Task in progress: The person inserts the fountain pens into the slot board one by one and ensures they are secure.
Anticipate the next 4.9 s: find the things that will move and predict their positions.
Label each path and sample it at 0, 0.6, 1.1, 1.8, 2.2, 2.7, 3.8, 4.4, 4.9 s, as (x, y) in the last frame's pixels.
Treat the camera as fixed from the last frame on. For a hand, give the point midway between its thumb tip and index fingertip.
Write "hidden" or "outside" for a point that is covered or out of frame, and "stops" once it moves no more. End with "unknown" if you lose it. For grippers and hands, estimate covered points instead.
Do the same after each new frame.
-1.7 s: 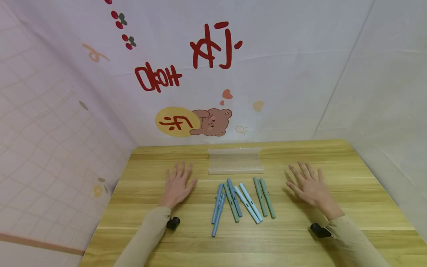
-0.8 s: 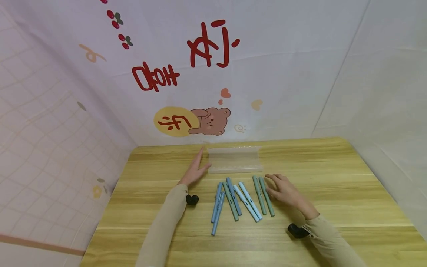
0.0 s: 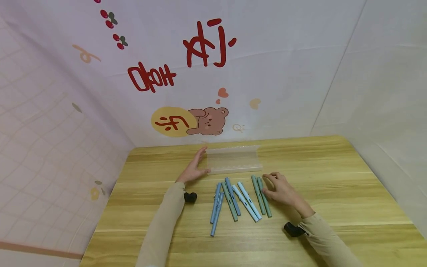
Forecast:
green fountain pen: (264, 197) (263, 196) (269, 194) (266, 193) (264, 187) (255, 179) (240, 173) (228, 165) (218, 159)
right hand: (264, 183) (259, 183) (260, 182) (260, 183) (261, 178) (251, 172) (234, 160) (224, 154) (216, 149)

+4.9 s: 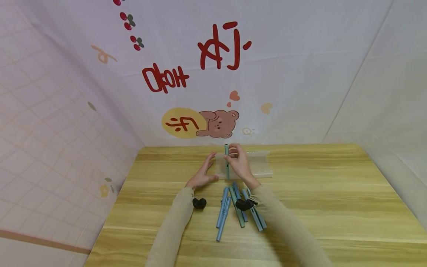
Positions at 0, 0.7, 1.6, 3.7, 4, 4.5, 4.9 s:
green fountain pen: (228, 162) (221, 157) (219, 160) stops
right hand: (226, 152) (222, 148) (218, 151) (256, 174) (261, 177) (259, 185) (256, 186)

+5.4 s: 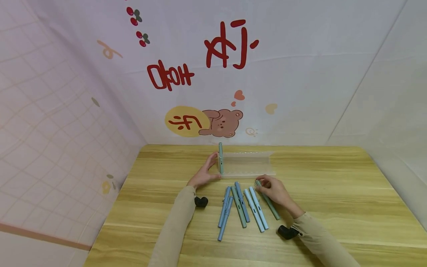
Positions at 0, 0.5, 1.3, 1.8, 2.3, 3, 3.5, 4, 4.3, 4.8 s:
green fountain pen: (268, 200) (266, 196) (261, 186) (253, 182) (249, 177) (240, 168) (233, 160) (230, 157) (229, 157) (227, 158)
right hand: (257, 185) (255, 180) (252, 169) (246, 164) (242, 158) (236, 151) (234, 146) (232, 142) (231, 144) (228, 147)

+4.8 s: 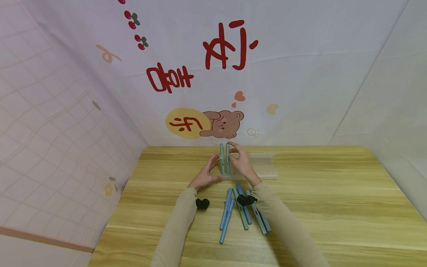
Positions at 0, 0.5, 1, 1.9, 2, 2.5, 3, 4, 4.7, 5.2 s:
light blue fountain pen: (262, 212) (262, 212) (262, 212) (262, 212) (262, 212) (262, 212) (262, 212) (255, 210) (254, 202) (254, 194)
right hand: (229, 149) (230, 147) (241, 148) (248, 166) (249, 169) (253, 182) (256, 192) (253, 196) (258, 187) (259, 178)

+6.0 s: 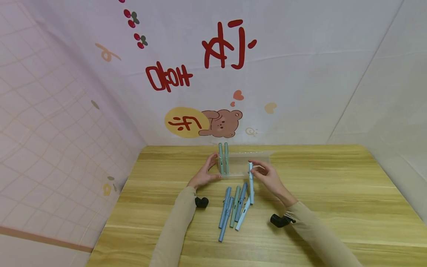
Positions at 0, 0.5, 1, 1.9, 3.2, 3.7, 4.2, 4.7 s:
light blue fountain pen: (252, 183) (246, 174) (243, 164) (235, 156) (232, 159) stops
right hand: (252, 167) (247, 159) (245, 148) (235, 142) (232, 146) (233, 147) (240, 144) (243, 152)

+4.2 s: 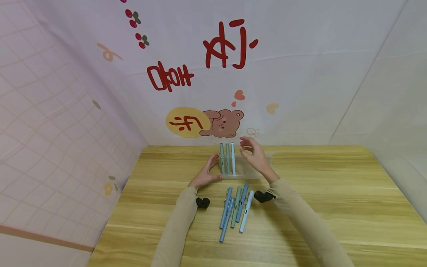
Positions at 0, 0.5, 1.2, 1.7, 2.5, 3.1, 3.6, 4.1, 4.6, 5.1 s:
light blue fountain pen: (247, 211) (247, 211) (247, 211) (247, 211) (247, 211) (246, 211) (254, 212) (261, 206) (260, 199) (258, 195)
right hand: (241, 144) (244, 152) (248, 172) (251, 184) (253, 192) (249, 195) (248, 195) (253, 189) (253, 182) (254, 177)

